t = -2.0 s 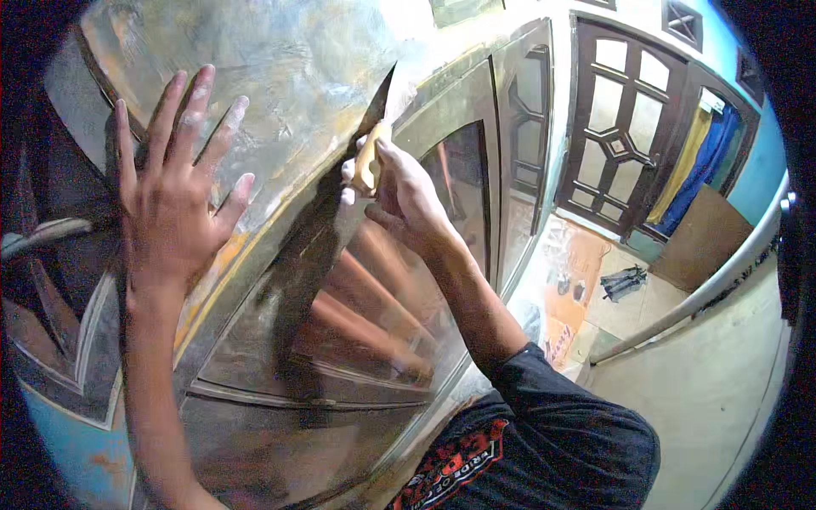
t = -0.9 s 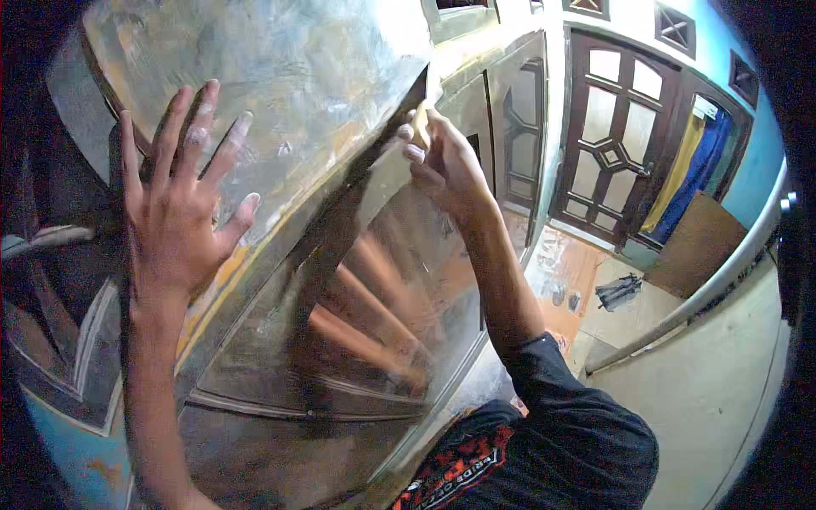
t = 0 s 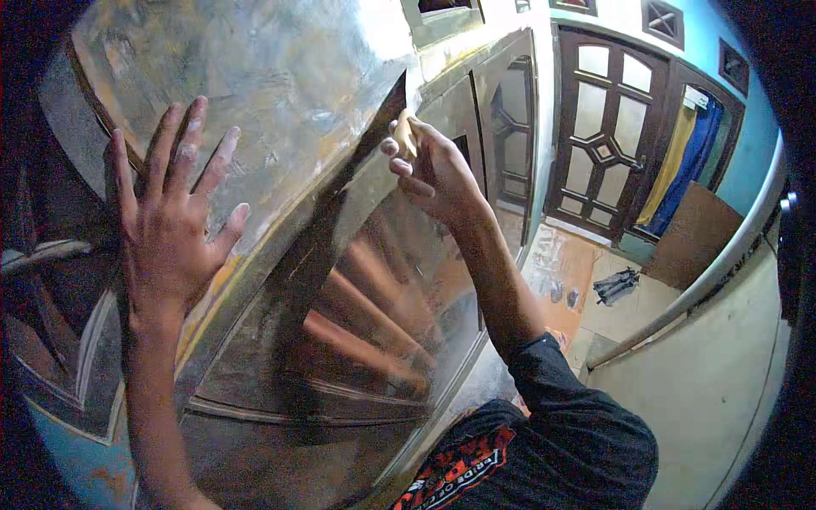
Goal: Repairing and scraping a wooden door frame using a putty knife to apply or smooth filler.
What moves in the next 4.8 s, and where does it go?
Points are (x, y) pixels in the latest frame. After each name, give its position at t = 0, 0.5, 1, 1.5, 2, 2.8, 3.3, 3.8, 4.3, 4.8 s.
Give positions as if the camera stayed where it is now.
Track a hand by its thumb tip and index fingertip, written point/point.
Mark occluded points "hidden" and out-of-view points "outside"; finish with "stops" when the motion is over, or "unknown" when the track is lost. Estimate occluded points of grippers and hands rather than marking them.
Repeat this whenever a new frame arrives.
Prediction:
putty knife with yellow handle: (409, 112) (385, 139) (364, 199) (317, 223) (304, 197) (179, 50) (219, 114) (357, 209) (330, 212) (333, 224)
left hand: (227, 204)/(229, 131) (227, 197)/(228, 128) (218, 203)/(220, 133) (185, 209)/(166, 123) (186, 204)/(155, 113) (178, 178)/(120, 104) (168, 180)/(119, 115) (155, 177)/(117, 111) stops
right hand: (417, 114)/(401, 125) (394, 155)/(376, 168) (372, 211)/(366, 235) (325, 242)/(327, 260) (316, 230)/(331, 250) (180, 55)/(222, 112) (230, 129)/(270, 172) (365, 245)/(357, 223) (347, 254)/(349, 225) (350, 254)/(342, 255)

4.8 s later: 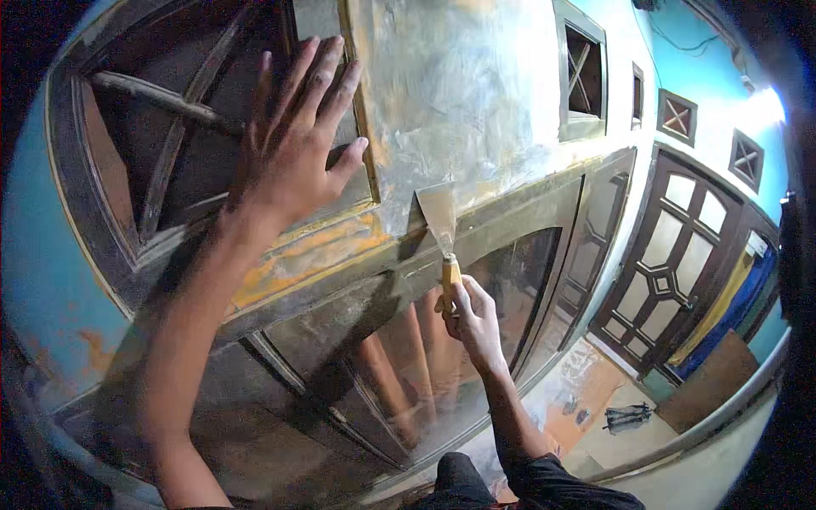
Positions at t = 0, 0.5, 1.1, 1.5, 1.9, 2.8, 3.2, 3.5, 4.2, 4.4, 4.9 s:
putty knife with yellow handle: (447, 251) (446, 229) (446, 240) (446, 242) (438, 255) (445, 251) (442, 250) (420, 267) (404, 279) (395, 298) (403, 286)
left hand: (352, 136)/(358, 61) (356, 133)/(360, 57) (356, 130)/(372, 53) (358, 132)/(366, 57) (359, 140)/(359, 63) (361, 140)/(365, 63) (362, 139)/(366, 67) (364, 139)/(378, 63) (371, 147)/(376, 79) (375, 149)/(384, 81) (384, 144)/(394, 83)
right hand: (451, 280)/(441, 279) (455, 265)/(444, 272) (461, 265)/(446, 277) (465, 269)/(449, 274) (449, 278)/(434, 278) (450, 281)/(440, 278) (450, 280)/(439, 274) (423, 301)/(417, 295) (409, 313)/(404, 307) (398, 327)/(393, 323) (407, 318)/(400, 312)

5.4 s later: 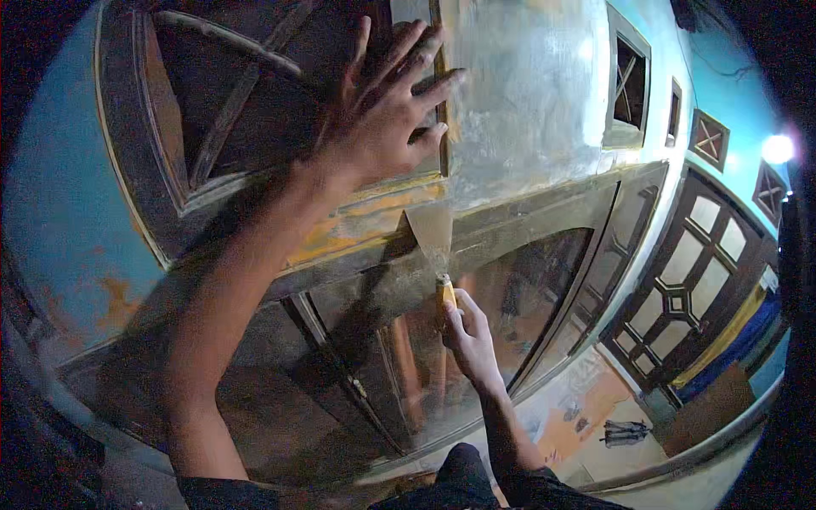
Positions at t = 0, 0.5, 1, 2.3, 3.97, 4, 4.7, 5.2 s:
putty knife with yellow handle: (441, 273) (424, 267) (411, 279) (389, 296) (450, 270) (452, 269) (475, 260) (472, 234)
left hand: (433, 123)/(465, 74) (436, 120)/(460, 73) (449, 117)/(468, 65) (429, 123)/(476, 80) (446, 113)/(472, 66) (445, 107)/(472, 63) (424, 114)/(466, 75) (436, 110)/(463, 66)
right hand: (441, 302)/(434, 296) (427, 301)/(421, 297) (423, 307)/(420, 303) (388, 323)/(387, 315) (455, 290)/(447, 291) (454, 287)/(445, 288) (483, 275)/(469, 288) (479, 260)/(466, 274)

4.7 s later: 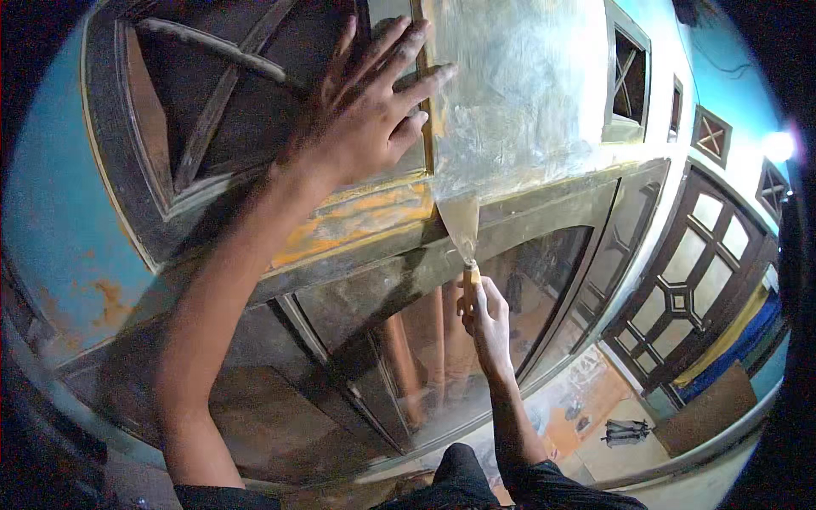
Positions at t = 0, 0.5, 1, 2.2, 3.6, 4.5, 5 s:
putty knife with yellow handle: (469, 260) (466, 233) (454, 256) (422, 272) (473, 281) (516, 169) (514, 212)
left hand: (412, 110)/(454, 68) (423, 105)/(451, 58) (425, 109)/(449, 62) (424, 107)/(456, 59) (418, 106)/(454, 62) (434, 106)/(479, 61) (444, 94)/(470, 31)
right hand: (477, 276)/(463, 289) (472, 260)/(460, 275) (455, 279)/(448, 286) (423, 292)/(419, 300) (466, 307)/(463, 293) (523, 193)/(505, 203) (522, 229)/(511, 243)

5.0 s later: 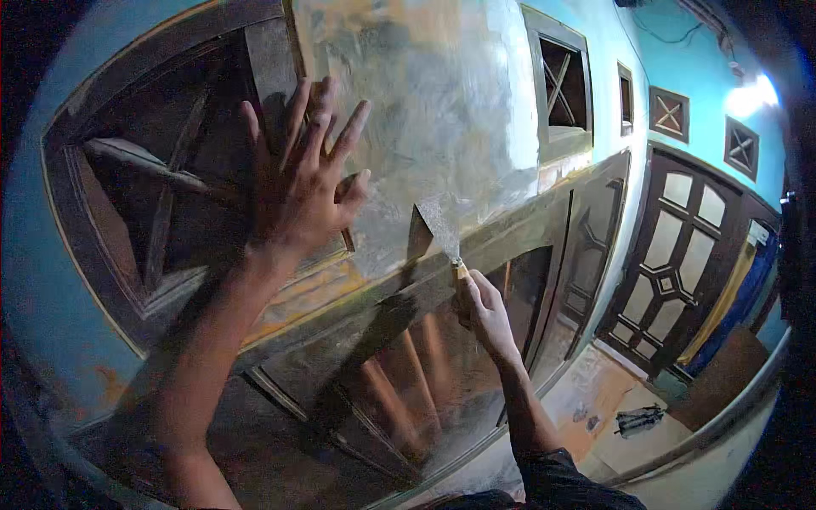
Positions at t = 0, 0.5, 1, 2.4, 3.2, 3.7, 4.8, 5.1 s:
putty knife with yellow handle: (455, 259) (419, 126) (397, 145) (384, 79) (417, 288) (400, 339) (431, 277) (435, 270)
left hand: (358, 170)/(369, 103) (361, 165)/(347, 93) (355, 163)/(333, 91) (342, 153)/(331, 97) (344, 151)/(351, 85) (338, 158)/(349, 92) (339, 158)/(365, 109) (342, 159)/(362, 109)
right hand: (464, 274)/(457, 288) (431, 145)/(423, 182) (409, 162)/(410, 198) (404, 87)/(393, 139) (424, 316)/(417, 316) (400, 355)/(390, 352) (416, 297)/(399, 289) (422, 287)/(399, 284)

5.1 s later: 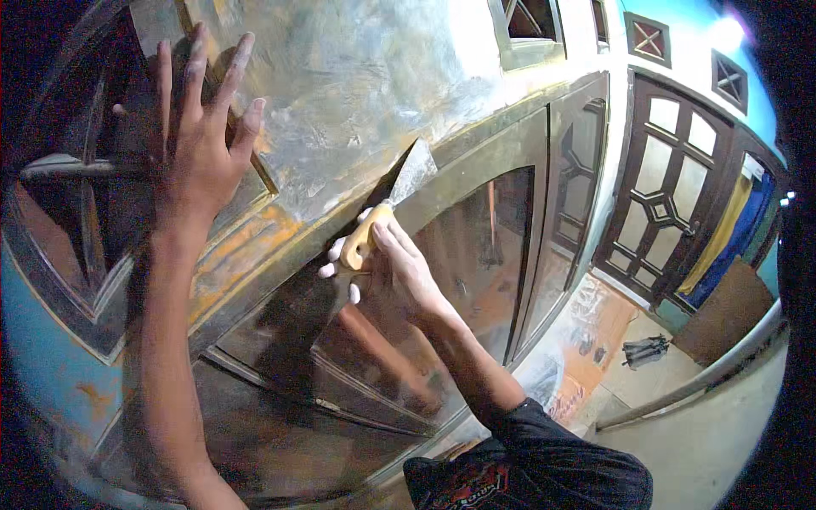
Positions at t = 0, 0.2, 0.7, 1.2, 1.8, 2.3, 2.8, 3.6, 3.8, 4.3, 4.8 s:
putty knife with yellow handle: (388, 205) (367, 222) (376, 209) (385, 190) (408, 208) (449, 158) (486, 130) (486, 131) (496, 123) (482, 133) (483, 133)
left hand: (252, 99)/(259, 40) (253, 101)/(258, 40) (247, 104)/(254, 40) (251, 104)/(256, 42) (249, 107)/(257, 42) (249, 105)/(258, 42) (262, 106)/(259, 44) (248, 111)/(252, 50) (248, 103)/(254, 43) (248, 109)/(259, 48) (329, 137)/(356, 87)
right hand: (375, 228)/(348, 228) (364, 234)/(341, 238) (376, 220)/(350, 228) (383, 205)/(357, 213) (411, 219)/(385, 226) (448, 175)/(418, 178) (479, 147)/(454, 149) (494, 138)/(473, 141) (503, 131)/(482, 133) (491, 137)/(470, 145) (489, 139)/(471, 144)

